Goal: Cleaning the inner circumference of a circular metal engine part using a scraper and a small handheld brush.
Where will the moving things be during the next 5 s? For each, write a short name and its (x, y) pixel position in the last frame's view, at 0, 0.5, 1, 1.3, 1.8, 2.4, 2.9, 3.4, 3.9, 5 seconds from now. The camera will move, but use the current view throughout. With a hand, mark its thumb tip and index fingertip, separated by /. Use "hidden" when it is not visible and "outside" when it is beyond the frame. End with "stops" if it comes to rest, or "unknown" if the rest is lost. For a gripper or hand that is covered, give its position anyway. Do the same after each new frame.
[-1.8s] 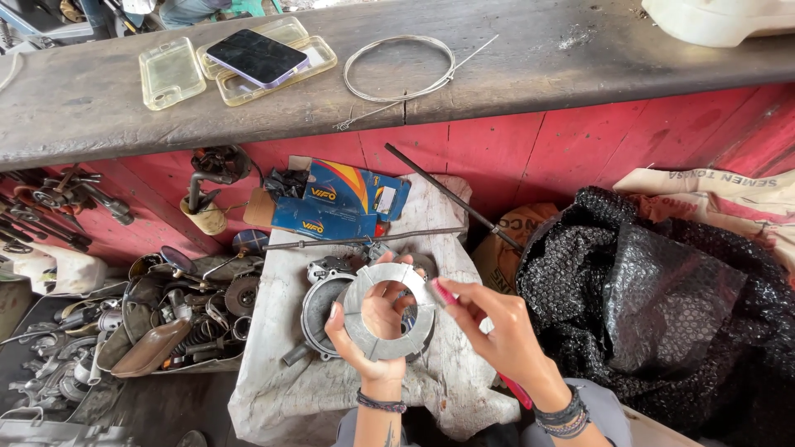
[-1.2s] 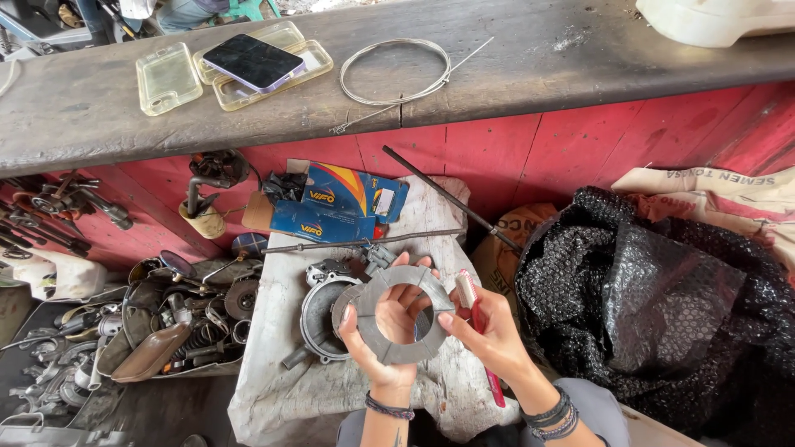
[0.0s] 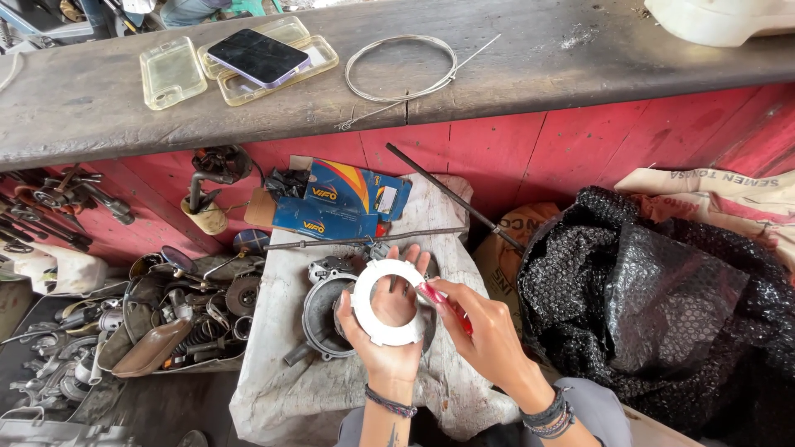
grey metal ring plate: (393, 302) (387, 302) (388, 303) (395, 306) (397, 307) (385, 305) (383, 306) (387, 306) (376, 307) (418, 313)
pink toothbrush: (468, 327) (446, 349) (462, 337) (469, 332) (448, 355) (445, 362) (449, 353) (460, 363) (467, 368) (472, 337)
left hand: (347, 290)/(396, 249) (341, 295)/(389, 251) (343, 293)/(393, 250) (350, 297)/(403, 251) (360, 297)/(400, 252) (342, 302)/(380, 253) (339, 303)/(376, 254) (350, 305)/(379, 255) (337, 304)/(364, 258) (384, 312)/(431, 253)
right hand: (440, 306)/(433, 287) (416, 335)/(408, 318) (429, 321)/(420, 302) (441, 313)/(435, 293) (416, 348)/(405, 329) (411, 356)/(399, 341) (415, 346)/(405, 335) (421, 337)/(415, 320) (420, 339)/(420, 329) (458, 296)/(457, 279)

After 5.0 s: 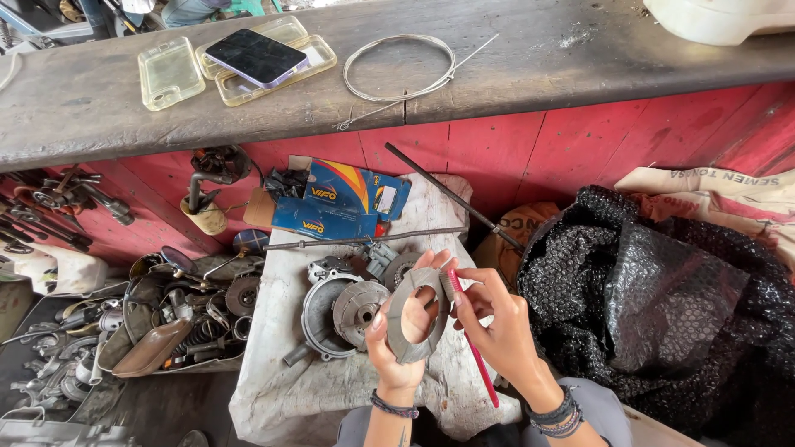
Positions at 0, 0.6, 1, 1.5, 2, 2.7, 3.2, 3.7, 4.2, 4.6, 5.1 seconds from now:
grey metal ring plate: (417, 314) (434, 315) (430, 314) (434, 315) (442, 317) (442, 318) (442, 319) (445, 321) (434, 318) (419, 311) (442, 317)
pink toothbrush: (472, 338) (469, 342) (464, 349) (466, 353) (470, 343) (469, 342) (464, 346) (467, 342) (458, 355) (463, 376) (470, 352)
left hand: (383, 313)/(430, 254) (433, 312)/(456, 258) (427, 305)/(454, 262) (426, 305)/(453, 260) (438, 315)/(469, 266) (438, 316)/(472, 272) (436, 314)/(465, 267) (439, 321)/(469, 270) (423, 307)/(452, 260) (398, 300)/(427, 255) (435, 311)/(466, 268)
right hand: (458, 297)/(457, 280) (456, 297)/(453, 278) (450, 307)/(446, 289) (445, 317)/(442, 299) (461, 302)/(463, 285) (460, 300)/(462, 282) (460, 304)/(462, 292) (464, 302)/(462, 288) (445, 328)/(442, 314) (429, 355)/(428, 342) (452, 318)/(453, 302)

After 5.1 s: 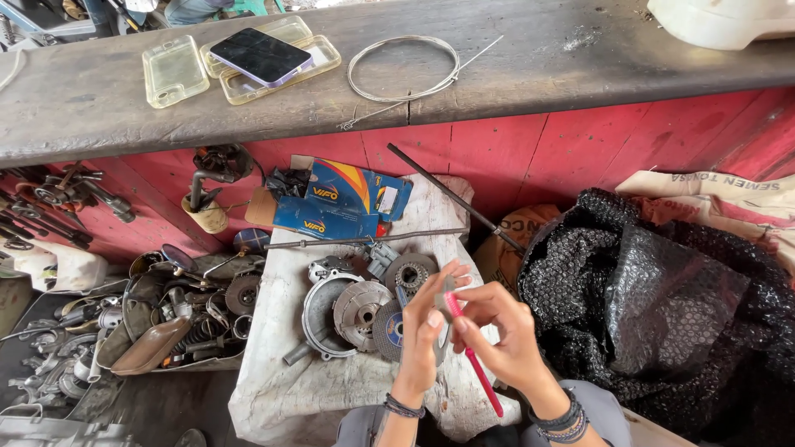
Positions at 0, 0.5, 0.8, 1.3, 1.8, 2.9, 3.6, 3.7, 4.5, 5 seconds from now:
grey metal ring plate: (445, 318) (439, 319) (440, 318) (441, 319) (441, 319) (404, 311) stops
pink toothbrush: (472, 354) (471, 368) (473, 368) (466, 370) (465, 371) (456, 386) (454, 387) (455, 388) (464, 386) (465, 395)
left hand: (438, 312)/(469, 269) (436, 310)/(460, 264) (438, 308)/(468, 275) (439, 309)/(468, 277) (437, 309)/(460, 260) (377, 304)/(406, 256) (374, 301)/(402, 255) (375, 303)/(404, 255) (385, 302)/(409, 256) (373, 306)/(402, 257)
right hand: (455, 320)/(455, 303) (449, 333)/(451, 319) (451, 334)/(451, 321) (449, 336)/(457, 322) (448, 338)/(456, 324) (419, 360)/(430, 349) (416, 368)/(427, 354) (417, 368)/(429, 355) (422, 355)/(431, 345) (419, 363)/(428, 353)

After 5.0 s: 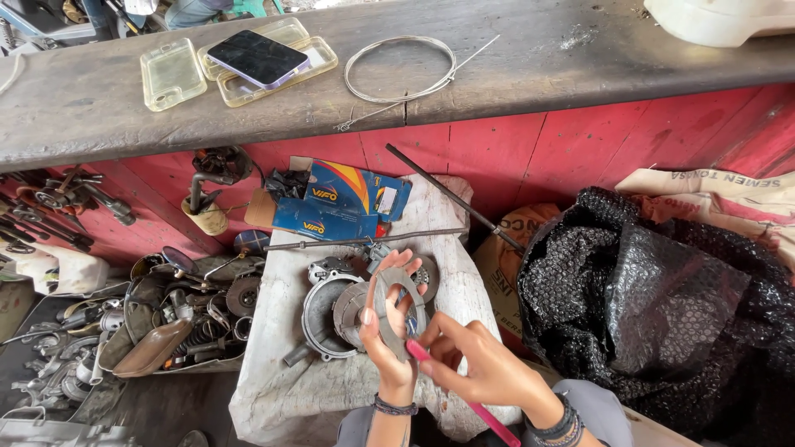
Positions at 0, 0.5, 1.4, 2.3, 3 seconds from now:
left hand: (370, 306)/(399, 257) (362, 311)/(388, 257) (353, 310)/(385, 257) (359, 313)/(388, 259) (344, 317)/(374, 258)

